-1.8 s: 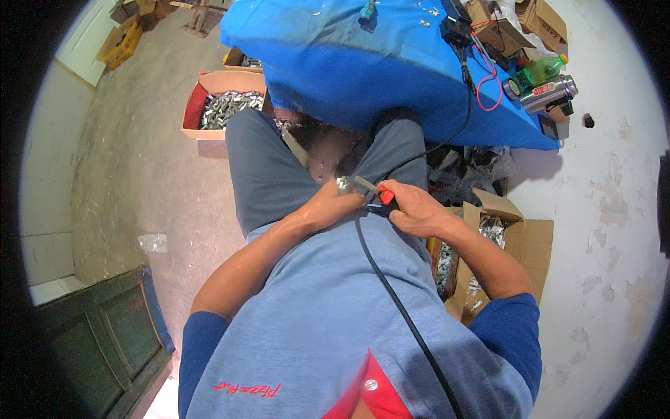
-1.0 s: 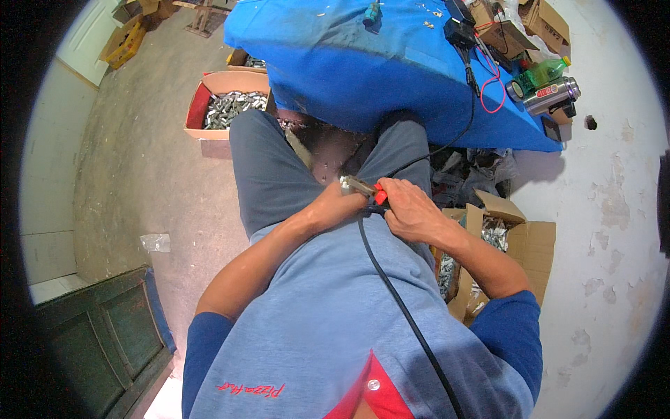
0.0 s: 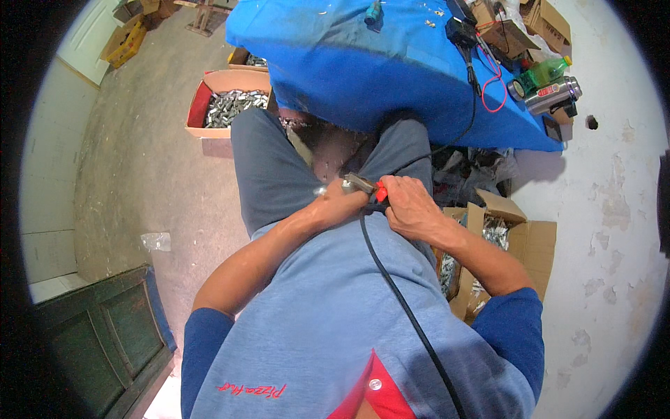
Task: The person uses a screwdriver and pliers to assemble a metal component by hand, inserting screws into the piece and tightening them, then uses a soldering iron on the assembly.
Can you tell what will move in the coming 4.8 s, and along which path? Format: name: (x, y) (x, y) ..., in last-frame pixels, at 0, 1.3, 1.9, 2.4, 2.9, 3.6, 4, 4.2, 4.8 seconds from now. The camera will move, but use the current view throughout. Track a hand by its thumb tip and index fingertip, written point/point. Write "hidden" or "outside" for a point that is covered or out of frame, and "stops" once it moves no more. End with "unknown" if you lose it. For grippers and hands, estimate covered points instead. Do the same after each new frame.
red-handled pliers: (379, 192) (424, 36) stops
short silver metal component: (348, 185) (308, 176) (288, 120) (275, 81) hidden hidden hidden hidden hidden
left hand: (369, 197)/(369, 202) (333, 177)/(321, 189) (358, 182)/(361, 183) (343, 167)/(338, 180) (341, 161)/(339, 170) (330, 160)/(329, 171) (330, 160)/(327, 171) (328, 159)/(325, 169) (314, 162)/(314, 168)
right hand: (393, 201)/(387, 190) (432, 30)/(437, 30) (334, 166)/(343, 169) (282, 74)/(277, 84) (333, 160)/(328, 169) (359, 95)/(359, 91) (407, 16)/(407, 13) (407, 2)/outside outside

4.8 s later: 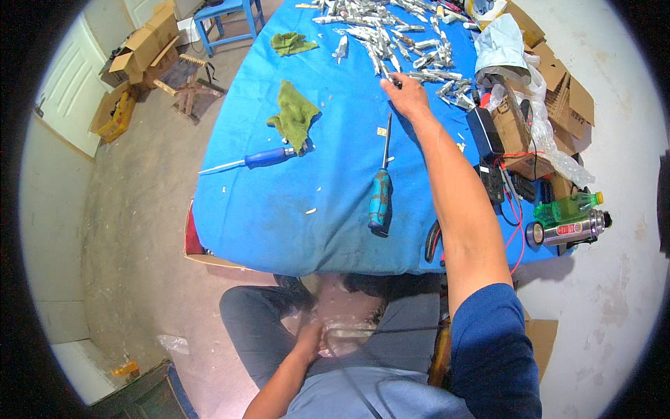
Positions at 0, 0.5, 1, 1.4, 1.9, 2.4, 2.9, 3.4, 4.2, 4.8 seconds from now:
long white and silver component with pin tip: (381, 67) (422, 126) (370, 337) (348, 366) (352, 364) (348, 354) (321, 264) (321, 259) (320, 266) (326, 253)
teal-handled screwdriver: (381, 188) (381, 188) (381, 188) (381, 188) (381, 188) (381, 188) (383, 181) (397, 201) (405, 314) (403, 310)
left hand: (322, 323)/(322, 329) (325, 315)/(324, 323) (324, 314)/(324, 326) (321, 323)/(331, 341) (331, 343)/(336, 359) (323, 321)/(325, 338) (302, 256)/(309, 277) (303, 255)/(308, 275) (299, 249)/(306, 273) (300, 243)/(305, 268)
right hand: (382, 83)/(393, 76) (442, 153)/(442, 145) (413, 287)/(408, 287) (384, 326)/(375, 327) (384, 325)/(374, 323) (383, 288)/(374, 290) (377, 195)/(390, 179) (407, 207)/(397, 205) (408, 328)/(411, 306) (410, 325)/(409, 304)

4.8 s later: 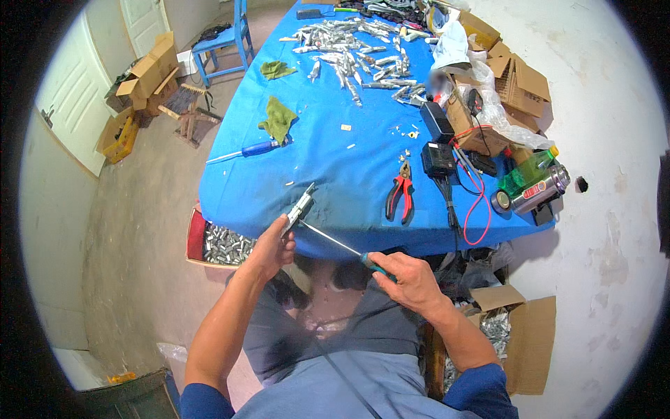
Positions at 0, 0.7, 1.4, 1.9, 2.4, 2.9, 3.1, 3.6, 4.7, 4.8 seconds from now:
teal-handled screwdriver: (370, 261) (370, 254) (371, 248) (370, 241) (372, 243) (369, 240) (371, 238) (366, 224) (360, 254) (359, 255)
right hand: (379, 277)/(375, 255) (379, 267)/(377, 249) (379, 253)/(377, 240) (376, 256)/(372, 232) (374, 243)/(367, 236) (376, 251)/(373, 235) (378, 249)/(374, 232) (373, 230)/(368, 218) (365, 265)/(362, 246) (364, 268)/(360, 247)

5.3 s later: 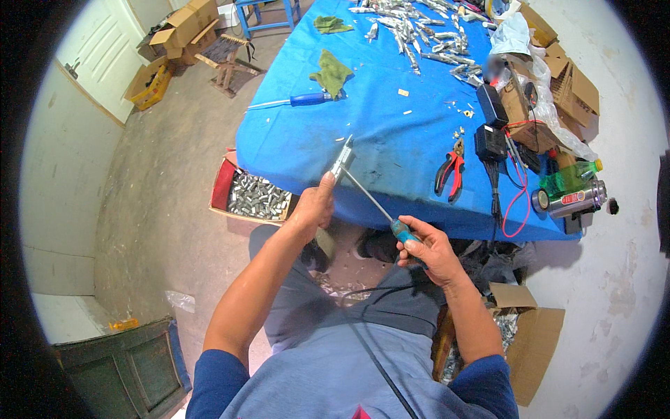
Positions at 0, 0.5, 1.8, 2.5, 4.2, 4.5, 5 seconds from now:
teal-handled screwdriver: (399, 228) (397, 222) (401, 217) (403, 213) (411, 208) (408, 207) (402, 218)
right hand: (407, 242)/(401, 219) (400, 242)/(394, 216) (414, 223)/(402, 208) (412, 215)/(403, 204) (419, 217)/(409, 201) (417, 217)/(408, 200) (412, 221)/(402, 208)

